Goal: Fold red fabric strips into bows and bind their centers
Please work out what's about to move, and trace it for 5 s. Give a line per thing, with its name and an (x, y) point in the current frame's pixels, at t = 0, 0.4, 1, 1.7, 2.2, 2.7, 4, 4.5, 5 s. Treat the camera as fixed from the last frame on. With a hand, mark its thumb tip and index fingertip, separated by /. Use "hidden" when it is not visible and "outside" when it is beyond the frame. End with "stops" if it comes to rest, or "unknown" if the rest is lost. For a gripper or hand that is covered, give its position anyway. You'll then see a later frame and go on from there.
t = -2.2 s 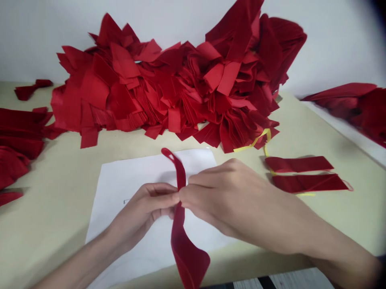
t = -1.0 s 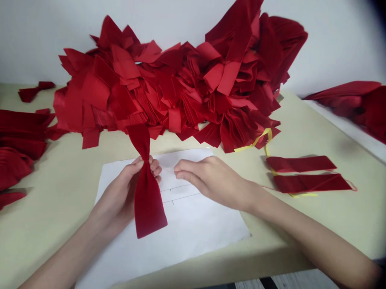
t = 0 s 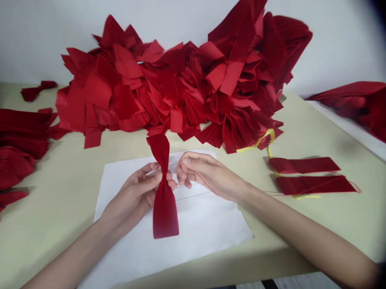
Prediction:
red fabric strip pinched into a bow: (164, 181) (168, 186) (175, 209) (172, 186) (173, 185) (169, 183) (177, 193) (180, 196) (169, 182)
thin red thread: (224, 193) (216, 195) (260, 183) (203, 166) (204, 182) (258, 196) (258, 192) (259, 195) (245, 192)
white paper sheet with guide lines: (169, 210) (169, 210) (169, 210) (169, 210) (169, 210) (161, 212) stops
left hand: (165, 173)/(165, 169) (170, 181)/(169, 183) (178, 210)/(177, 210) (174, 182)/(177, 182) (174, 180)/(176, 182) (172, 179)/(175, 176) (181, 190)/(187, 191) (183, 191)/(192, 195) (172, 179)/(173, 185)
right hand: (182, 161)/(186, 174) (189, 150)/(196, 164) (181, 159)/(189, 172) (196, 160)/(196, 158) (203, 191)/(183, 143) (185, 208)/(175, 161) (194, 172)/(172, 147) (184, 185)/(170, 168) (218, 142)/(206, 146)

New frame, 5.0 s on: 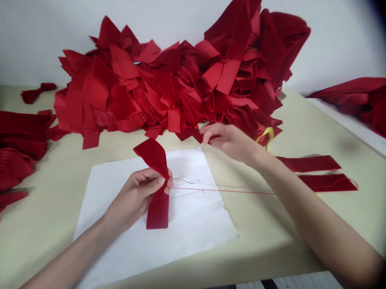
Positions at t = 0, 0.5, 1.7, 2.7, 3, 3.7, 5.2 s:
red fabric strip pinched into a bow: (164, 181) (164, 179) (172, 192) (181, 173) (181, 183) (180, 177) (180, 161)
left hand: (168, 179)/(168, 184) (167, 174)/(171, 171) (172, 186)/(176, 178) (160, 168)/(158, 164) (168, 184)/(167, 181) (160, 182)/(162, 180) (148, 167)/(145, 163)
right hand: (215, 141)/(203, 145) (175, 171)/(169, 171) (172, 179)/(181, 172) (200, 178)/(198, 180) (199, 183)/(198, 186) (206, 172)/(205, 175) (216, 152)/(219, 152)

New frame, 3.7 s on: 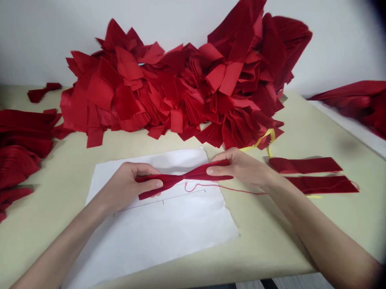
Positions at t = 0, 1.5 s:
red fabric strip pinched into a bow: (183, 177) (183, 161)
left hand: (164, 181)/(164, 179) (151, 166)/(148, 163)
right hand: (208, 171)/(207, 175) (218, 152)/(221, 152)

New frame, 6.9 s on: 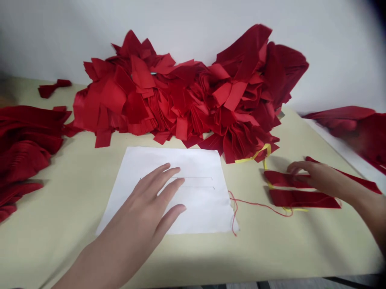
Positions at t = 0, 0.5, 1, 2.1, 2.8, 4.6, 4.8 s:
flat folded red fabric strip: hidden (296, 179) (245, 184) (176, 182) stops
left hand: (179, 205)/(184, 182) (166, 198)/(175, 183) (167, 182)/(181, 166) (174, 176)/(175, 176) stops

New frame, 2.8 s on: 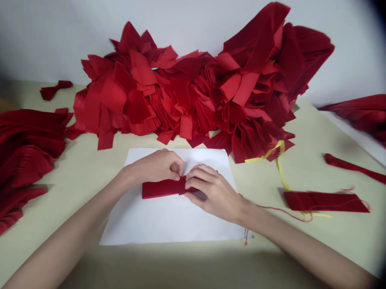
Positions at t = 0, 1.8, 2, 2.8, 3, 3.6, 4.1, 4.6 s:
flat folded red fabric strip: (181, 186) (183, 184) (184, 185) (183, 184) (183, 186) (182, 186) (185, 186) (194, 177)

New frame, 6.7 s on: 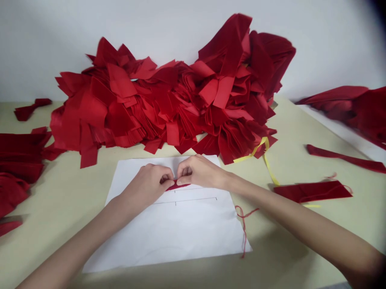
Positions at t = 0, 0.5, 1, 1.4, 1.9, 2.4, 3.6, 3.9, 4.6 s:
flat folded red fabric strip: (176, 185) (176, 184) (176, 184) (177, 184) (175, 185) (176, 192) (176, 195) (176, 193) (175, 191)
left hand: (172, 180)/(171, 188) (170, 179)/(172, 186) (166, 186)/(166, 194) (164, 190)/(169, 195) (174, 184)/(170, 192) (170, 188)/(166, 200) (171, 197)/(167, 208) (172, 197)/(168, 205) (169, 191)/(168, 199)
right hand: (180, 182)/(179, 182) (182, 180)/(180, 181) (185, 181)/(186, 187) (186, 185)/(184, 188) (179, 183)/(183, 183) (183, 188)/(180, 191) (183, 192)/(188, 196) (181, 190)/(186, 192) (178, 190)/(185, 190)

